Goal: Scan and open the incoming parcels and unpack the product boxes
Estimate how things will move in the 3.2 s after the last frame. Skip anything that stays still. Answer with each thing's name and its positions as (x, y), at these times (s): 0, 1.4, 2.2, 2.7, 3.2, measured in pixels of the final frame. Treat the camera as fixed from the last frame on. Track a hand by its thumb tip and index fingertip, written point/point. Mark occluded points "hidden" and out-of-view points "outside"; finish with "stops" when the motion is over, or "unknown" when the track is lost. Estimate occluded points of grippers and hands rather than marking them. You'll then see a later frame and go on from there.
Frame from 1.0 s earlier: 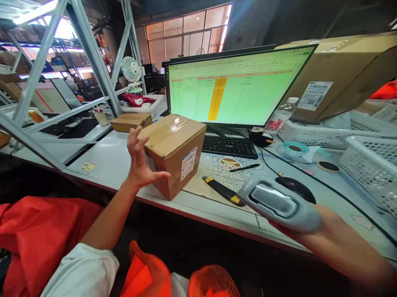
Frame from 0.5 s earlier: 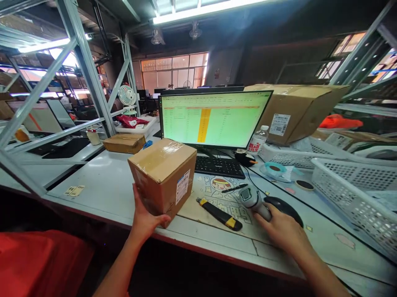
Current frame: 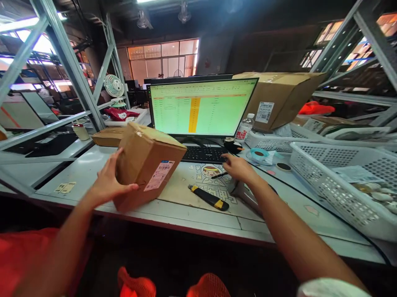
black and yellow utility knife: (209, 198) (209, 198) (200, 188) (190, 202) (200, 214)
right hand: (225, 164)/(223, 157) (208, 167)/(212, 166) (191, 172)/(184, 168) (178, 177)/(178, 169) (190, 190)/(191, 185)

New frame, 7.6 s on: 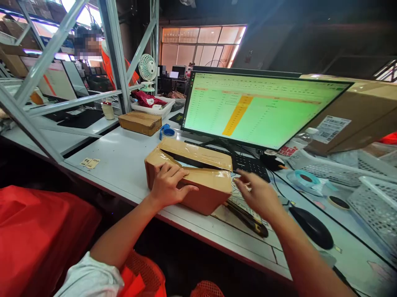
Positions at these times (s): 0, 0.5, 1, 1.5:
left hand: (196, 184)/(187, 175) (196, 185)/(188, 172) (189, 149)/(173, 157) (172, 174)/(165, 178)
right hand: (235, 179)/(229, 172) (211, 132)/(213, 137) (205, 142)/(212, 155) (207, 141)/(209, 148)

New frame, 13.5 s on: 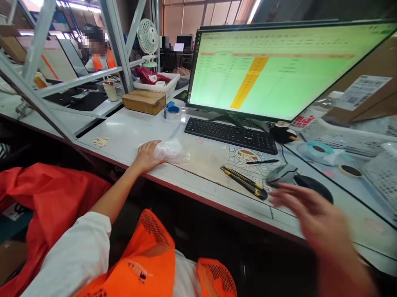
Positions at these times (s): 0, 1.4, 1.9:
small round white jar: (169, 149) (215, 125) (194, 133)
clear plastic wrapping bag: (167, 152) (193, 139) (196, 149)
left hand: (166, 159)/(161, 141) (190, 137)/(191, 136) (194, 134)/(190, 125)

